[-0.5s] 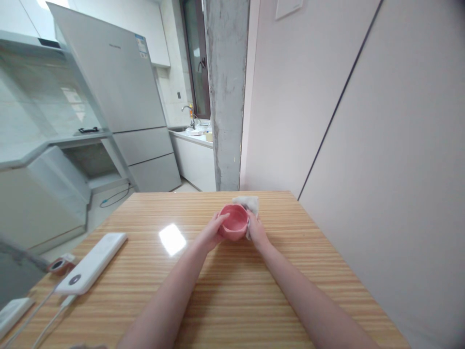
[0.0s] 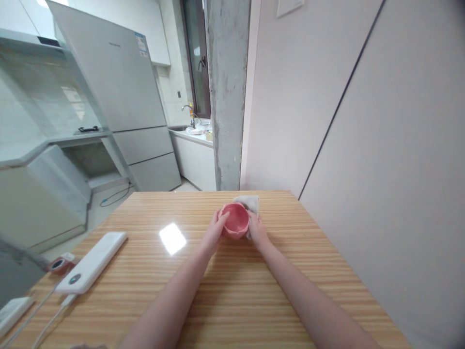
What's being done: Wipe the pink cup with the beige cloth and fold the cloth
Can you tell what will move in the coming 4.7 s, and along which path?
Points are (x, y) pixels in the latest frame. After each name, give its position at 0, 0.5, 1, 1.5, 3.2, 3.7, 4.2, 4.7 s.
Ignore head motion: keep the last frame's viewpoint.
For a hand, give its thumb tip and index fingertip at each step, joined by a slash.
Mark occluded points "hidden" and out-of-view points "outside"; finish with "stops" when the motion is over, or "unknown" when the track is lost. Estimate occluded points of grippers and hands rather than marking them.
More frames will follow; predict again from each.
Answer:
pink cup: (235, 221) (229, 215) (234, 218) (234, 218) (232, 219) (228, 216) (224, 213) (288, 200)
beige cloth: (250, 207) (248, 209) (251, 208) (251, 208) (248, 224) (238, 238) (226, 254) (222, 244)

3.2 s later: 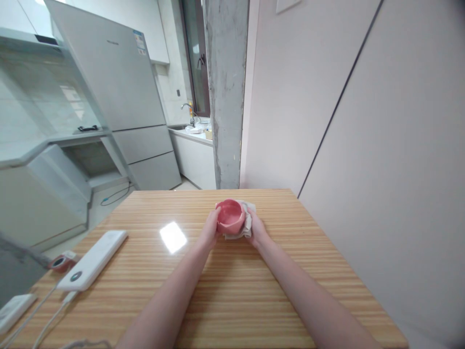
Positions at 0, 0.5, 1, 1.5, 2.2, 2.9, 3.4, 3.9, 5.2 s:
pink cup: (230, 217) (227, 214) (222, 211) (286, 198) (288, 201) stops
beige cloth: (246, 222) (237, 235) (224, 252) (220, 241) (220, 242) (217, 234) (228, 222) (228, 218) (222, 220)

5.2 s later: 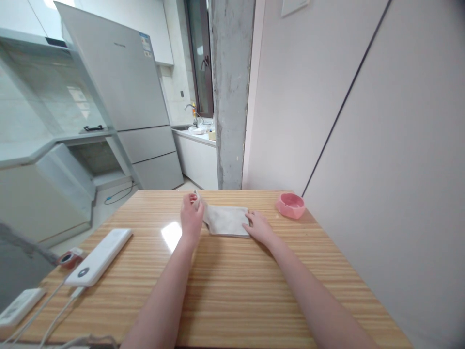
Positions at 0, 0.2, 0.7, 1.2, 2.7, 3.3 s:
beige cloth: (225, 220) (222, 215) (228, 222) (290, 240) (310, 246) (310, 246)
left hand: (201, 203)/(198, 198) (235, 222)/(240, 216) (229, 212)/(228, 221) (223, 209)/(221, 218) unknown
right hand: (244, 224)/(244, 218) (240, 229)/(238, 223) (233, 226)/(229, 222) (299, 245)/(299, 235) (230, 218)/(225, 224) (279, 206)/(286, 199)

